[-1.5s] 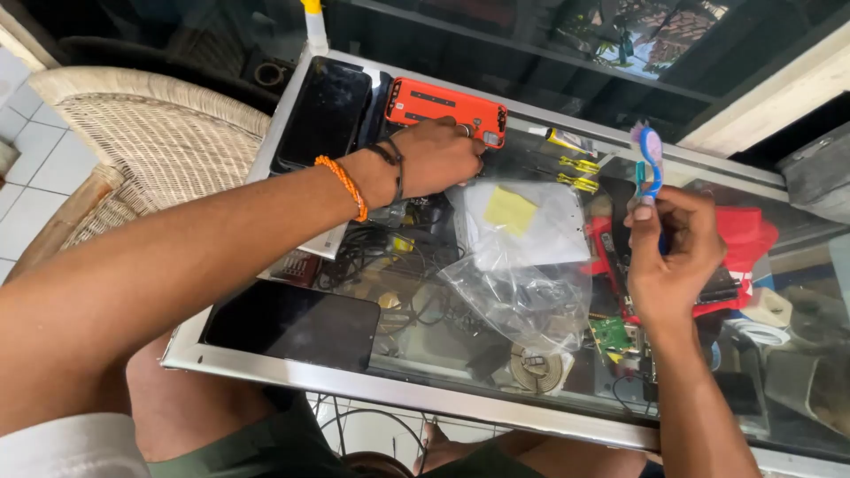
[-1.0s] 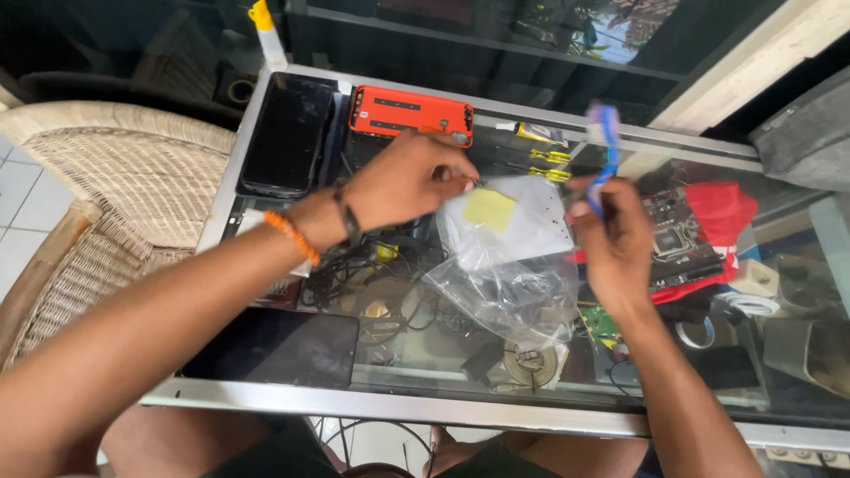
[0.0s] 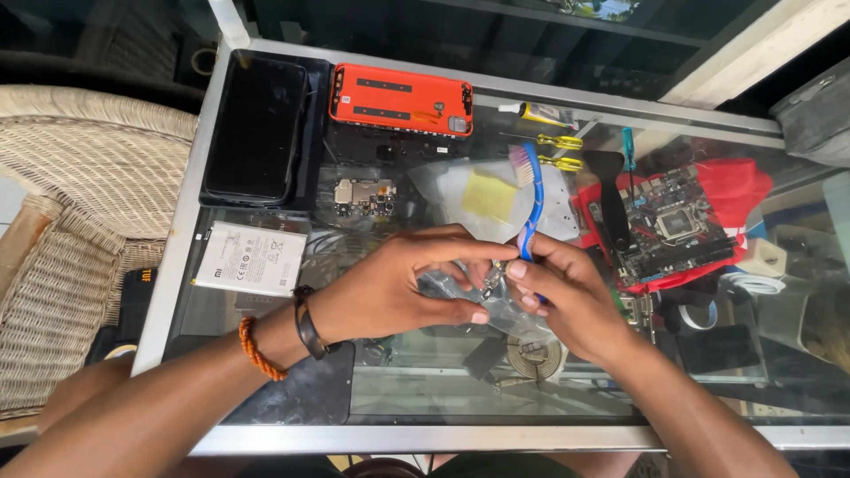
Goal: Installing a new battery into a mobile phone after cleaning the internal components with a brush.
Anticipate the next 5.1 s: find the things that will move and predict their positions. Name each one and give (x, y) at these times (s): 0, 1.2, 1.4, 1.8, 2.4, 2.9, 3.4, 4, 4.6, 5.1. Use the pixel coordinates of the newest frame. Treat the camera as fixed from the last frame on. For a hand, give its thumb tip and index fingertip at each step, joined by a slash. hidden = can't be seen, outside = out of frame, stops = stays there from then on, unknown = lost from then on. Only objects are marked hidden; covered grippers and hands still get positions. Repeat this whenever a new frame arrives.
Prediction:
blue toothbrush: (529, 232) (497, 263) (498, 263) (507, 245) (529, 227) (516, 230) (521, 230) (509, 250) stops
small black circuit board: (493, 279) (449, 233) (448, 233) (443, 232) (464, 254) (480, 279) (489, 282) (459, 249) (451, 241) (453, 242)
left hand: (483, 317)/(512, 247) (451, 276)/(459, 198) (451, 276)/(459, 198) (443, 267)/(456, 196) (467, 287)/(472, 226) (476, 298)/(496, 250) (483, 319)/(504, 252) (457, 284)/(464, 207) (450, 279)/(457, 204) (451, 279)/(461, 209)
right hand: (510, 268)/(496, 259) (502, 269)/(477, 273) (502, 269)/(482, 281) (514, 260)/(494, 261) (522, 266)/(502, 261) (493, 272)/(490, 273) (500, 279)/(485, 274) (504, 269)/(491, 272) stops

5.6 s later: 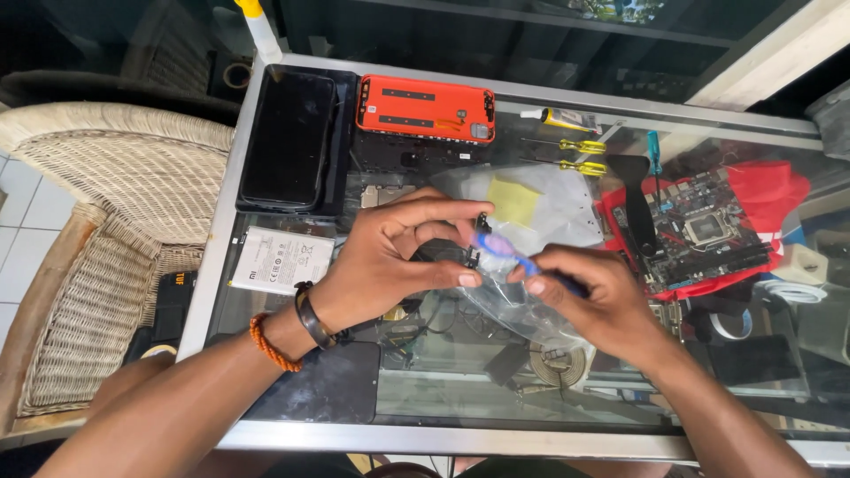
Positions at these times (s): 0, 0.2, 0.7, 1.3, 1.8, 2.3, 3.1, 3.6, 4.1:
blue toothbrush: (533, 268) (537, 251) (549, 243) (544, 250) (539, 256) (539, 254) (533, 267) stops
right hand: (529, 287)/(512, 281) (533, 271)/(519, 267) (545, 263)/(528, 260) (544, 277)/(527, 272) (537, 279)/(520, 283) (541, 278)/(523, 280) (531, 285)/(516, 296) stops

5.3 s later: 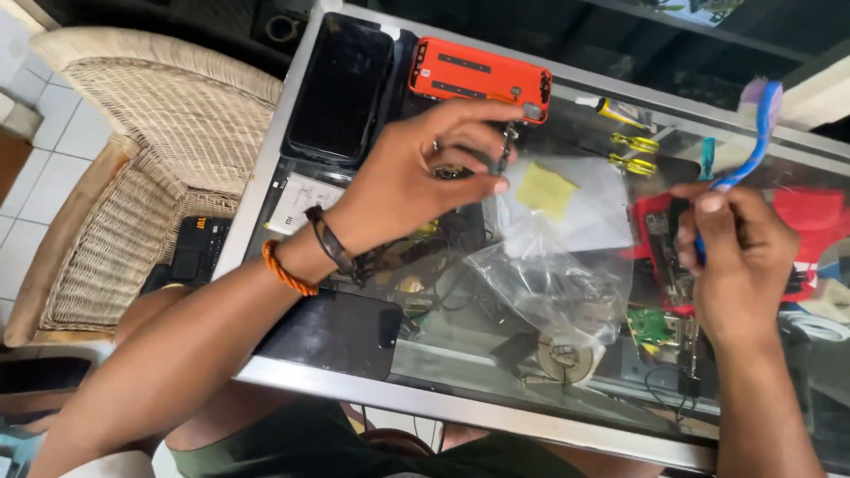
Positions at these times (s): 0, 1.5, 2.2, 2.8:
blue toothbrush: (733, 178) (746, 169) (774, 160) (777, 184)
small black circuit board: (506, 146) (486, 155) stops
left hand: (506, 190)/(516, 114) (429, 170)/(449, 163) (472, 158)/(495, 154) (460, 187)/(530, 175)
right hand: (708, 192)/(684, 197) (729, 182)/(704, 185) (757, 172)/(731, 175) (776, 194)/(768, 194)

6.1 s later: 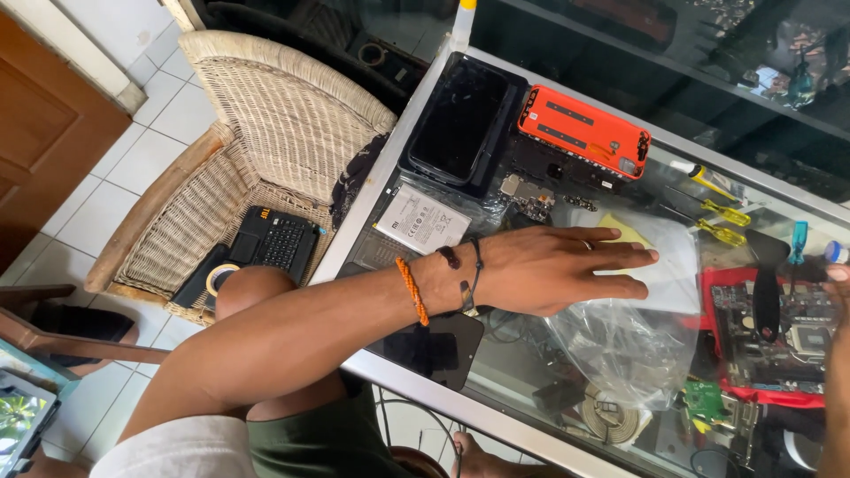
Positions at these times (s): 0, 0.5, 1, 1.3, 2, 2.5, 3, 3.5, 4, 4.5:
blue toothbrush: hidden hidden (839, 295) (849, 320) stops
left hand: (583, 275)/(652, 294) (582, 275)/(653, 294) (613, 299)/(625, 294) (609, 302)/(611, 306) (626, 367)/(594, 333) (617, 365)/(599, 340) (623, 344)/(602, 328) (618, 346)/(601, 335) (624, 349)/(595, 336) (625, 341)/(600, 328)

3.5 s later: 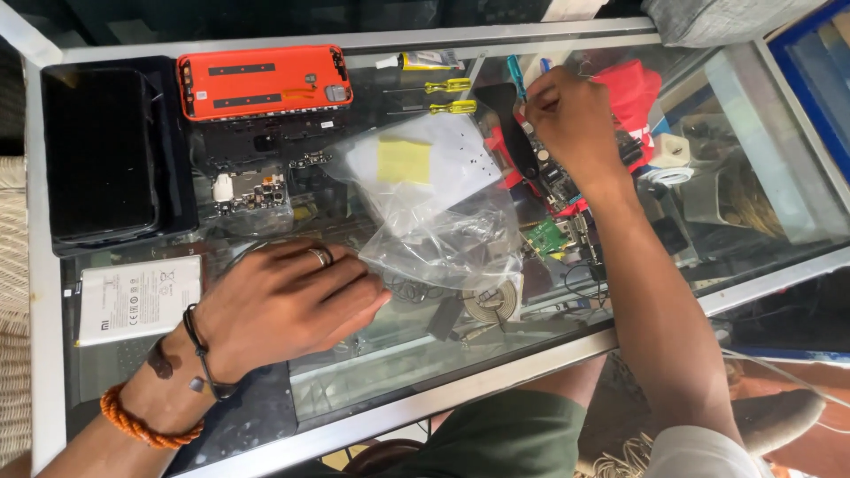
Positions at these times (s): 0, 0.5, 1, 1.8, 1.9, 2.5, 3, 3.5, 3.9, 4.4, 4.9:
orange phone back cover: (264, 81) (264, 81) (264, 81) (264, 81) (264, 81) (264, 81) (265, 85) (71, 150) (85, 178) (12, 145) (12, 145)
silver phone frame: hidden hidden hidden hidden hidden hidden hidden (268, 90) (268, 90) (285, 83) (287, 74)
left hand: (386, 291)/(363, 294) (388, 293)/(357, 300) (383, 287)/(355, 291) (59, 132)/(81, 130) (53, 160)/(62, 150) (257, 129)/(259, 63) (273, 117)/(286, 31) (165, 141)/(39, 70) (197, 130)/(79, 26) (269, 117)/(262, 48) (285, 115)/(247, 73)
right hand: (540, 106)/(529, 103) (544, 104)/(533, 95) (552, 84)/(553, 78) (586, 31)/(578, 80) (581, 33)/(573, 61) (582, 31)/(589, 45) (590, 24)/(596, 35) (594, 30)/(593, 34) (596, 28)/(600, 36) (594, 34)/(597, 48) (593, 32)/(596, 46)

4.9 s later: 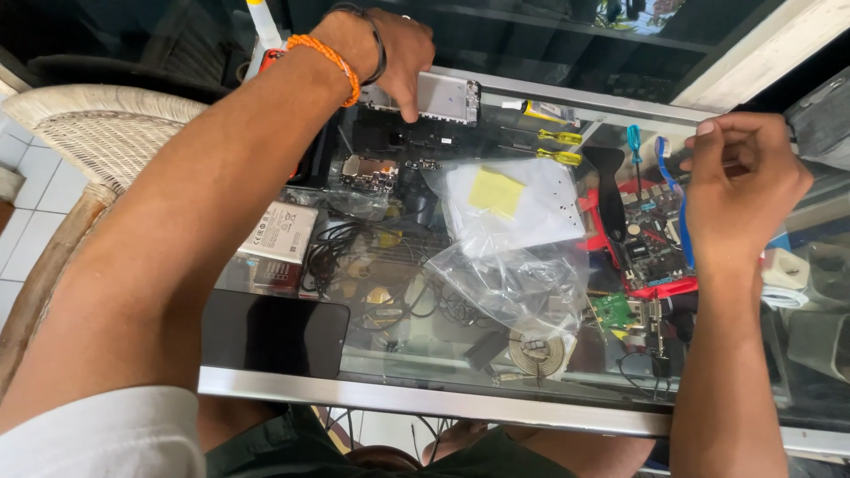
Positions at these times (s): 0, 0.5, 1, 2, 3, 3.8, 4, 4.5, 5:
orange phone back cover: (272, 62) (272, 62) (272, 62) (272, 62) (358, 63) (415, 97) stops
silver phone frame: (422, 93) (476, 205) (469, 283) (461, 270) stops
left hand: (410, 124)/(392, 85) (421, 201)/(497, 170) (445, 248)/(490, 264) (465, 293)/(471, 300) (350, 115)/(364, 17) (387, 124)/(439, 59) (388, 125)/(438, 59) (378, 147)/(403, 140) (328, 136)/(263, 69)
right hand: (709, 119)/(709, 132) (699, 124)/(696, 135) (690, 122)/(692, 133) (687, 122)/(689, 133) (688, 128)/(689, 139) stops

